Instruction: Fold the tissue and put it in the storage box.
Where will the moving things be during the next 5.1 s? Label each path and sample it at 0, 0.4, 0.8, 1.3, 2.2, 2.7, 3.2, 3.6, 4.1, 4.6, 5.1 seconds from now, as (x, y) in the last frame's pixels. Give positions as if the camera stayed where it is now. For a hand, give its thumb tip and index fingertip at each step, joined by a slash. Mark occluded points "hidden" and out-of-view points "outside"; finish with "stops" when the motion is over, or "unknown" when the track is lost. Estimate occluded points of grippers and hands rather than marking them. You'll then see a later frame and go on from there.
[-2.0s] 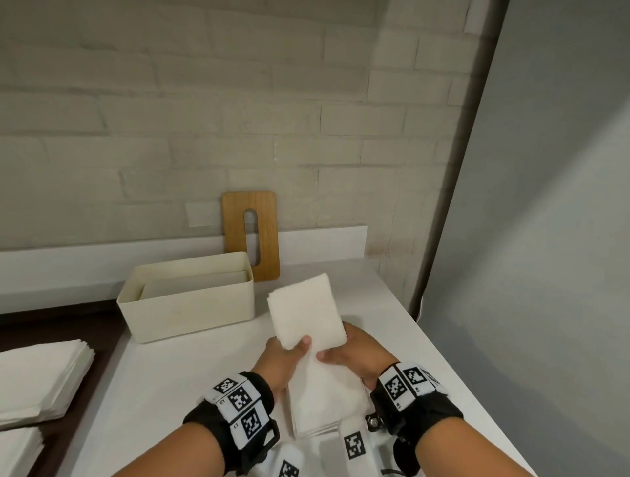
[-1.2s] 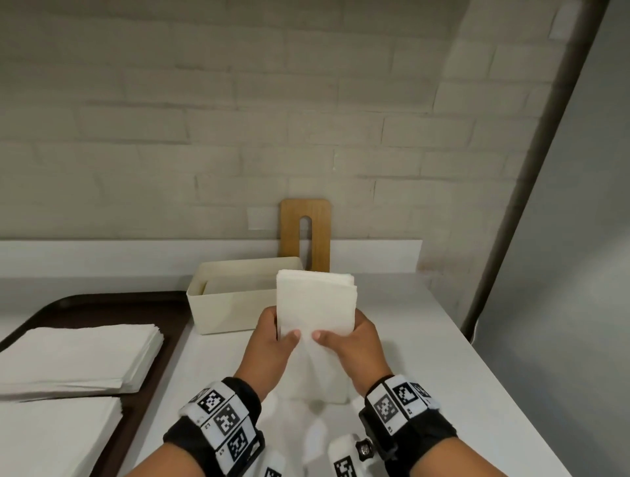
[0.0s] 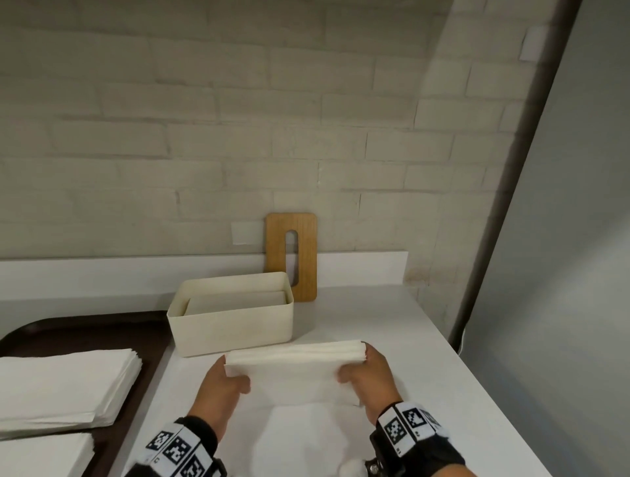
stack of white tissues: (295, 372) (295, 373) (294, 373) (298, 343) (299, 341) (294, 367) (291, 371) (290, 374) (292, 372) (286, 357) (282, 322)
left hand: (248, 392)/(257, 361) (244, 388)/(251, 359) (250, 380)/(253, 356) (280, 326)/(260, 298) (287, 385)/(283, 348) (250, 378)/(254, 345) (243, 385)/(249, 362) (239, 392)/(249, 365) (243, 385)/(251, 364) (271, 342)/(272, 328) (275, 305)/(272, 279)
right hand: (344, 383)/(335, 354) (348, 383)/(341, 359) (343, 374)/(340, 348) (300, 332)/(298, 314) (305, 316)/(311, 292) (339, 375)/(334, 344) (346, 382)/(336, 355) (343, 385)/(328, 356) (341, 377)/(334, 356) (298, 362)/(292, 329) (282, 304)/(288, 273)

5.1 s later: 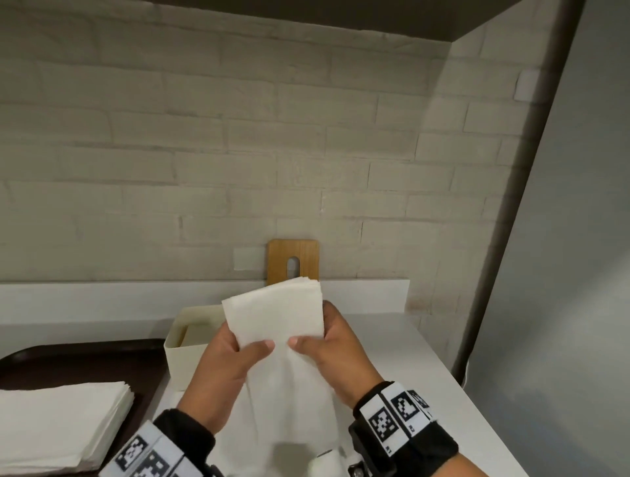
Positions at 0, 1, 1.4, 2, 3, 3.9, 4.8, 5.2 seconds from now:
stack of white tissues: (285, 359) (285, 390) (252, 385) (279, 400) (274, 407) (278, 402) (238, 307) (238, 327)
left hand: (279, 340)/(276, 312) (290, 367)/(276, 350) (219, 344)/(226, 338) (233, 418)/(239, 394) (229, 417)/(234, 398) (232, 411)/(234, 390) (188, 306)/(186, 299) (190, 329)/(192, 328)
right hand: (286, 340)/(293, 306) (289, 388)/(303, 358) (282, 423)/(285, 414) (326, 399)/(328, 381) (333, 422)/(312, 391) (342, 404)/(329, 386) (283, 293)/(287, 285) (282, 322)/(280, 311)

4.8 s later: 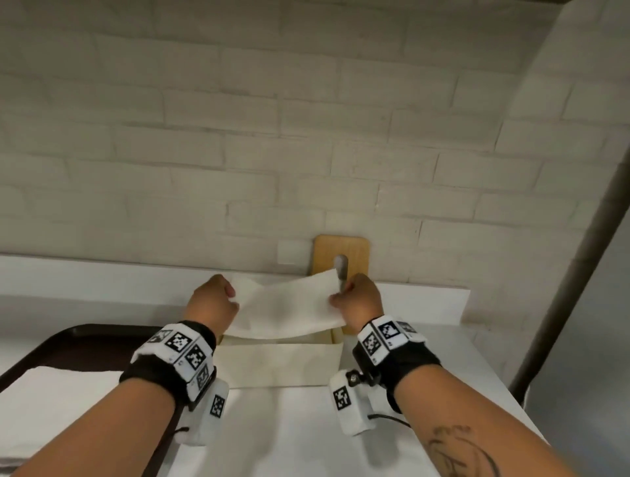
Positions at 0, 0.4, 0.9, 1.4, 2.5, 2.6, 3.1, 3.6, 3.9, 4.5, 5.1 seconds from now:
stack of white tissues: (285, 308) (282, 327) (274, 317) (278, 327) (274, 334) stops
stack of white tissues: hidden hidden hidden hidden outside outside outside (241, 448) (298, 463) (305, 450) (303, 432)
left hand: (233, 301)/(231, 293) (233, 323)/(234, 322) (272, 338)/(260, 338) (262, 329)/(252, 330) outside outside outside (170, 454)/(194, 394) outside/(252, 415) (261, 438)/(260, 398) (302, 414)/(297, 352)
right hand: (333, 296)/(340, 288) (328, 327)/(325, 313) (275, 341)/(276, 336) (307, 336)/(305, 312) outside outside outside (316, 440)/(315, 394) outside/(353, 415) (345, 453)/(351, 388) (296, 410)/(302, 359)

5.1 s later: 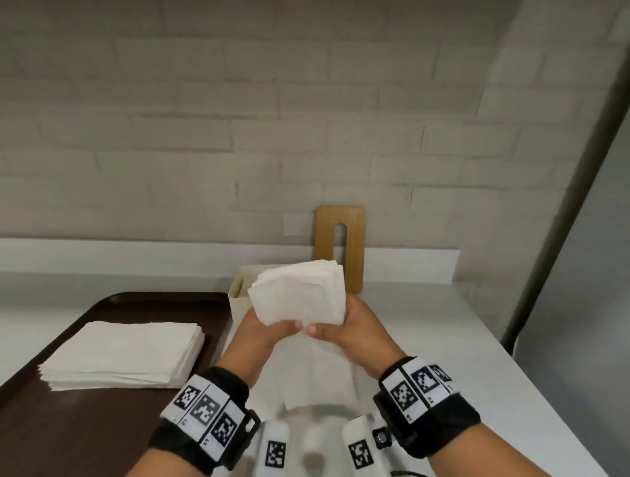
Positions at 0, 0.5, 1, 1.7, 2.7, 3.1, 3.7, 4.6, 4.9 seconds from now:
stack of white tissues: (307, 332) (305, 352) (318, 346) (316, 359) (314, 350) (314, 350) (288, 243) (285, 276) (284, 272)
left hand: (307, 326)/(302, 289) (300, 347)/(287, 302) (317, 384)/(306, 337) (274, 381)/(280, 338) (268, 368)/(279, 335) (271, 366)/(277, 335) (253, 244)/(233, 232) (242, 301)/(249, 280) (279, 292)/(273, 294)
right hand: (302, 328)/(306, 294) (302, 348)/(315, 308) (320, 319)/(329, 289) (363, 372)/(353, 339) (360, 362)/(350, 332) (362, 373)/(349, 349) (326, 241)/(341, 234) (320, 270)/(321, 242) (286, 292)/(281, 289)

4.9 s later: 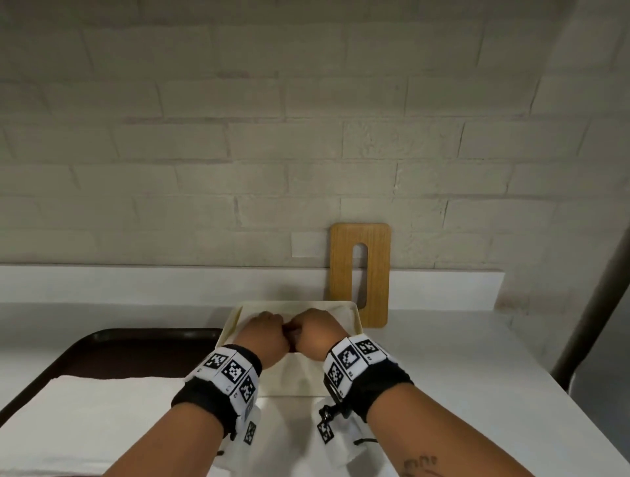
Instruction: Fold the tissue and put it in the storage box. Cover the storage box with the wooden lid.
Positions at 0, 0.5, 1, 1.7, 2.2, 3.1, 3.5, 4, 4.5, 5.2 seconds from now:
stack of white tissues: (292, 317) (296, 331) stops
slotted wooden lid: (359, 274) (359, 274) (359, 268) (332, 245) (259, 328) (285, 325) (286, 327) (286, 329) (287, 332) (290, 333)
left hand: (288, 334)/(280, 334) (277, 332)/(266, 338) (285, 327)/(270, 314) (287, 271)/(262, 256) (250, 282)/(222, 249) (258, 318)/(250, 309) (261, 317)/(247, 303) (256, 318)/(239, 299) (255, 321)/(243, 296) (259, 324)/(244, 306)
right hand: (296, 334)/(290, 329) (318, 338)/(317, 324) (360, 279)/(390, 242) (364, 234)/(356, 177) (341, 280)/(360, 233) (322, 312)/(337, 295) (323, 313)/(335, 299) (324, 320)/(338, 313) (326, 323)/(339, 318) (325, 323)/(340, 320)

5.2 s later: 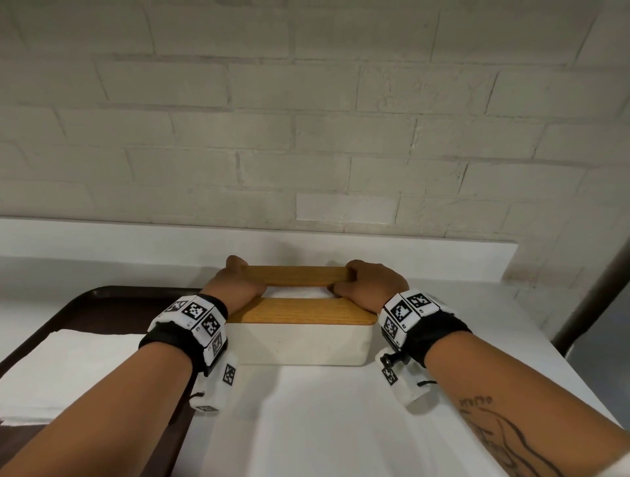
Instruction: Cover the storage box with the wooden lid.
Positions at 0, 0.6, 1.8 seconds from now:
stack of white tissues: (297, 292) (297, 292) (284, 284)
left hand: (262, 287)/(247, 268) (261, 287)/(246, 267) (261, 271)/(240, 264)
right hand: (331, 287)/(345, 285) (300, 294)/(295, 298) (324, 268)/(318, 266)

